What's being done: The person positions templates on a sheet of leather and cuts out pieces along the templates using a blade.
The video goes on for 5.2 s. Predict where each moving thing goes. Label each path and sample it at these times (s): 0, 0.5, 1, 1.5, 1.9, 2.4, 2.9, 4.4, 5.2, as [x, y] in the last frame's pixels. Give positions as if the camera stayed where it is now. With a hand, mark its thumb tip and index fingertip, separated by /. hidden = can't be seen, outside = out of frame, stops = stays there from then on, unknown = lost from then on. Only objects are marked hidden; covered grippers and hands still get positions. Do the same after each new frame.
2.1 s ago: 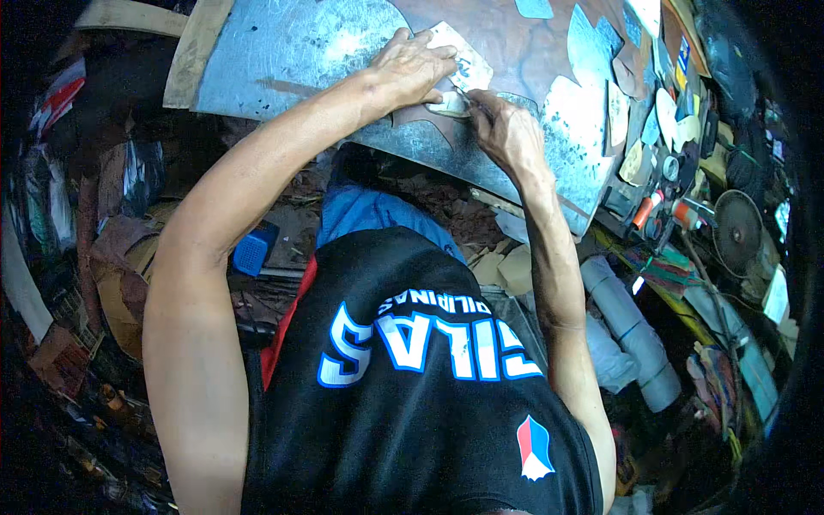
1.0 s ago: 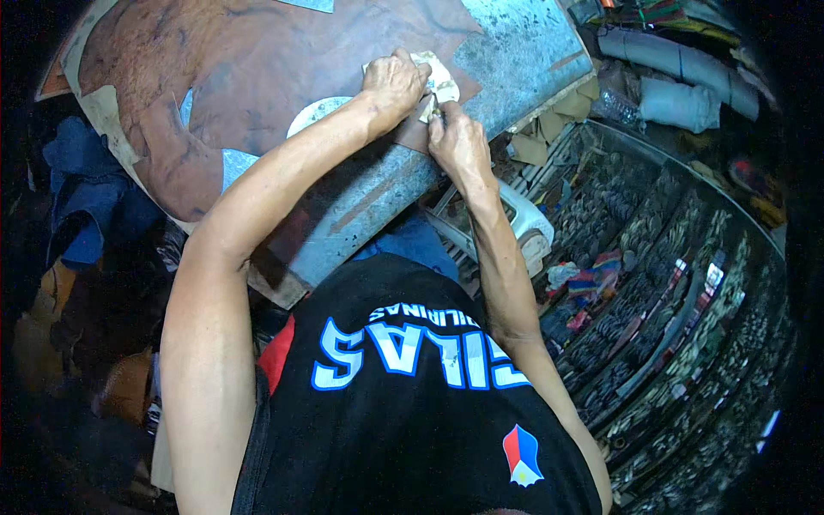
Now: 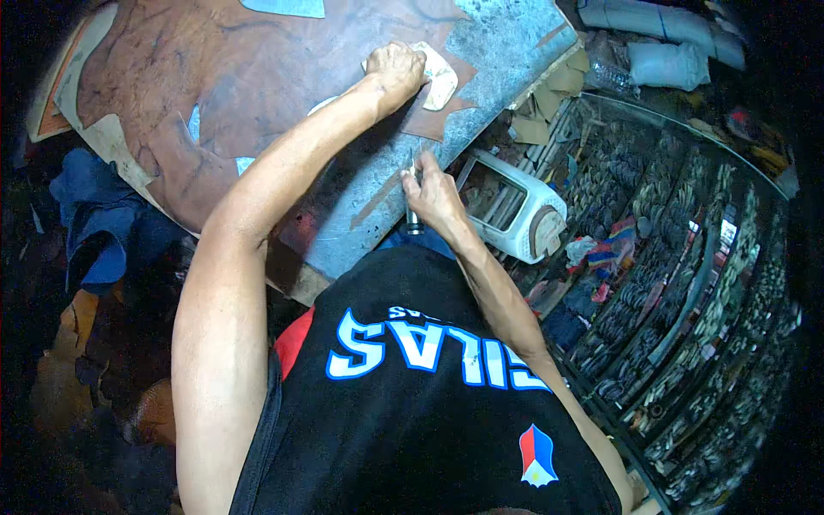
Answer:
cutting knife: [415, 196] [420, 153] [368, 194] [459, 155] [433, 112] [432, 108] [432, 110] [447, 97] [457, 82]
stained cream notched template: [436, 73] [434, 72] [428, 70] [427, 69] [414, 66] [412, 61] [410, 59] [402, 62] [403, 60]
left hand: [426, 78]/[411, 61] [402, 62]/[403, 62] [403, 69]/[399, 60] [414, 82]/[403, 63] [406, 91]/[393, 58] [405, 91]/[389, 55] [403, 94]/[389, 54] [416, 99]/[396, 62] [429, 84]/[399, 65]
right hand: [405, 170]/[417, 165] [423, 161]/[425, 142] [389, 211]/[364, 182] [465, 169]/[451, 147] [452, 116]/[431, 104] [444, 113]/[426, 102] [445, 116]/[427, 104] [461, 88]/[440, 90] [470, 77]/[451, 79]

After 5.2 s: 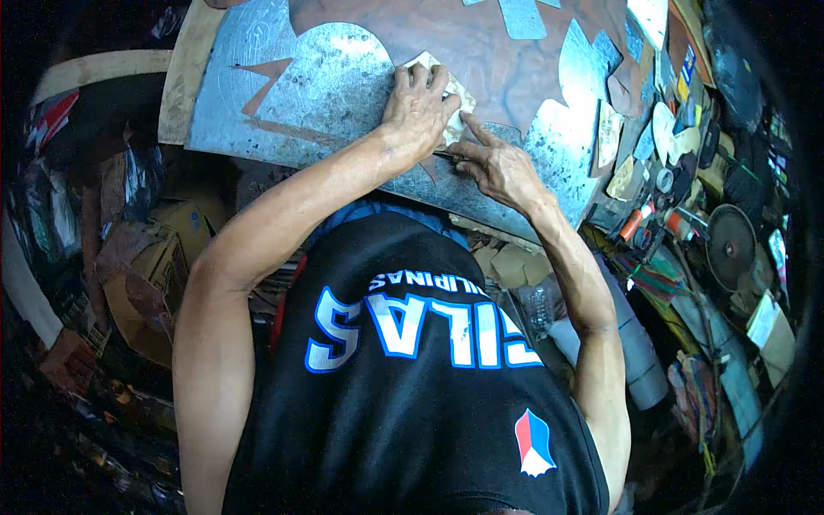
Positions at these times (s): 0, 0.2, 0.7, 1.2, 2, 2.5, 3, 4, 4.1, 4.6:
cutting knife: [453, 156] [457, 153] [461, 148] [467, 136] [489, 95] [489, 89] [428, 63] [434, 52] [437, 49] [449, 38]
right hand: [464, 166]/[453, 149] [471, 163]/[458, 148] [485, 150]/[462, 140] [486, 133]/[465, 129] [502, 95]/[480, 92] [506, 85]/[487, 83] [439, 66]/[419, 55] [444, 53]/[425, 45] [448, 48]/[427, 41] [457, 41]/[439, 35]

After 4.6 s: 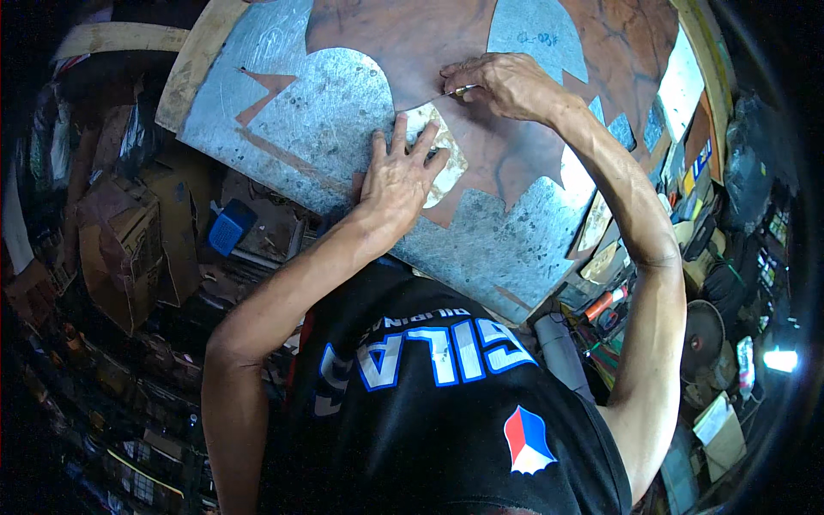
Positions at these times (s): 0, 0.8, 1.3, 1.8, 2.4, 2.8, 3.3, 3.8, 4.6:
cutting knife: [463, 90] [440, 115] [465, 157] [478, 187] [487, 192] [492, 166] [498, 189] [538, 216] [605, 212]
stained cream notched template: [436, 147] [423, 134] [432, 146] [433, 150] [427, 147] [440, 141] [375, 33] [485, 163] [456, 156]
brown leather cutout: hidden hidden hidden hidden hidden [427, 171] [366, 91] [544, 170] [634, 181]
left hand: [418, 191]/[442, 149] [412, 185]/[437, 145] [413, 190]/[440, 147] [411, 188]/[439, 145] [406, 113]/[372, 78] [431, 130]/[427, 127] [346, 23]/[367, 19] [473, 168]/[480, 173] [447, 169]/[437, 171]
right hand: [470, 95]/[454, 84] [449, 131]/[447, 109] [474, 172]/[471, 153] [487, 196]/[483, 177] [492, 185]/[491, 166] [493, 166]/[500, 154] [503, 169]/[498, 165] [530, 201]/[536, 194] [621, 199]/[615, 194]

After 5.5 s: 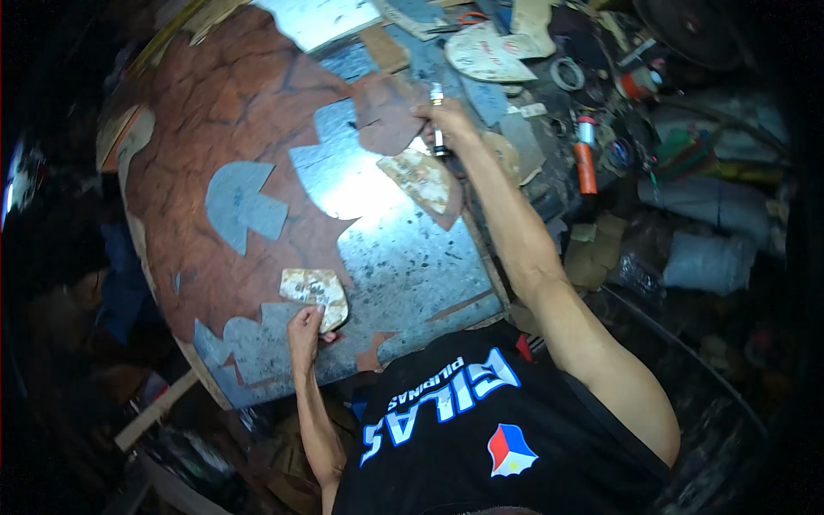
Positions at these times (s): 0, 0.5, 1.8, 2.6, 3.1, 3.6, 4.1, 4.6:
cutting knife: [436, 121] [460, 80] [402, 174] [477, 273] [525, 209] [485, 150] [287, 207] [383, 203]
stained cream notched template: [318, 295] [316, 298] [317, 294] [388, 317] [451, 245] [412, 204] stops
large blue-gray template: [242, 202] [242, 202] [242, 202] [242, 202] [242, 202] [242, 202] [242, 199] [304, 188]
large brown leather sheet: [212, 148] [212, 148] [212, 148] [212, 148] [212, 148] [223, 208] [231, 186] [226, 248]
brown leather cutout: [390, 113] [405, 72] [345, 76] stops
brown leather cutout: [385, 131] [410, 93] hidden hidden hidden hidden hidden hidden
stained cream template with leather backing: [420, 182] [420, 182] [410, 196] [390, 189] stops
left hand: [318, 307]/[325, 312] [317, 308]/[324, 313] [331, 312]/[335, 301] [384, 380]/[376, 369] [186, 335]/[183, 325] [179, 316]/[177, 318] [182, 314]/[170, 318] [218, 379]/[207, 376]
right hand: [407, 110]/[419, 113] [432, 71]/[445, 71] [375, 182]/[388, 185] [456, 263]/[461, 246] [518, 205]/[518, 190] [473, 167]/[479, 156] [277, 226]/[286, 188] [351, 198]/[353, 186]

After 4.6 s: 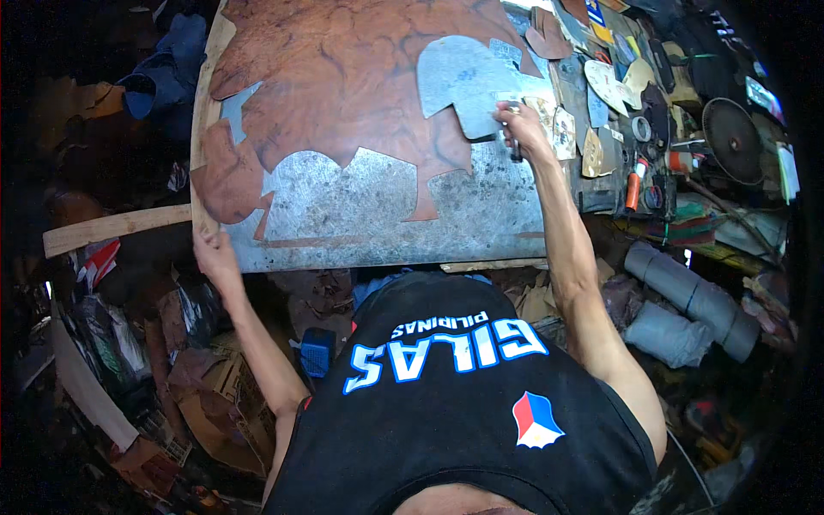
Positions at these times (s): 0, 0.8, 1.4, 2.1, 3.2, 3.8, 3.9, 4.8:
cutting knife: [514, 131] [549, 119] [434, 98] [483, 195] [485, 222] [485, 229] stops
large blue-gray template: [466, 80] [500, 47] [451, 158] [428, 168] stops
large brown leather sheet: [341, 84] [347, 105] [387, 95] stops
left hand: [220, 222]/[205, 215] [425, 211]/[423, 202] [385, 226]/[377, 218] [402, 215]/[384, 165] [410, 220]/[382, 170] [410, 225]/[382, 173] [410, 224]/[383, 172] [404, 222]/[381, 165]
right hand: [493, 112]/[494, 107] [534, 90]/[530, 77] [465, 92]/[452, 83] [475, 198]/[478, 171] [475, 220]/[477, 191] [474, 232]/[478, 196] stops

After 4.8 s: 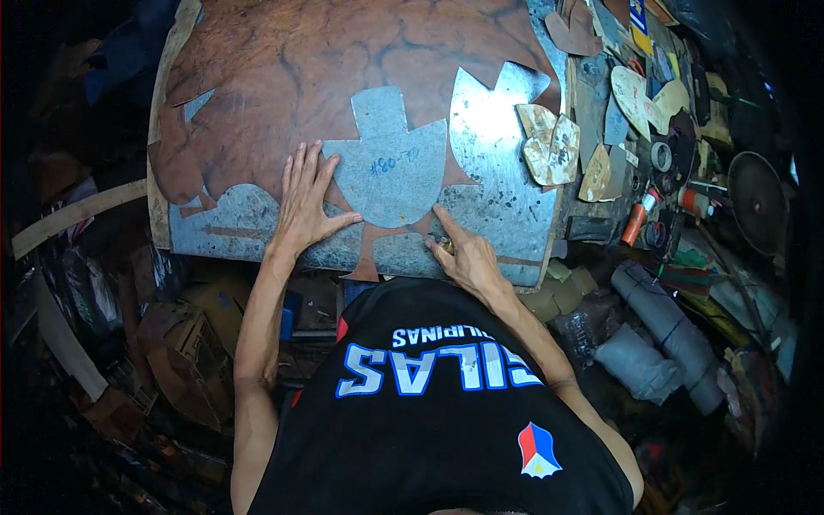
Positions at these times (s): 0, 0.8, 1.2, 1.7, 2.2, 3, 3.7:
cutting knife: [444, 245] [453, 242] [456, 241] [448, 242] [464, 223] [342, 150] [363, 134]
large blue-gray template: [389, 162] [388, 164] [393, 163] [386, 163] [394, 157] [426, 157] [434, 160]
left hand: [356, 218]/[335, 153] [359, 215]/[335, 150] [364, 217]/[340, 151] [355, 215]/[336, 157] [366, 199]/[351, 156] [447, 151]/[408, 125] [437, 158]/[407, 122]
right hand: [431, 246]/[441, 205] [435, 242]/[443, 201] [436, 241]/[444, 203] [433, 240]/[442, 202] [447, 232]/[460, 208] [350, 162]/[345, 136] [344, 161]/[345, 138]

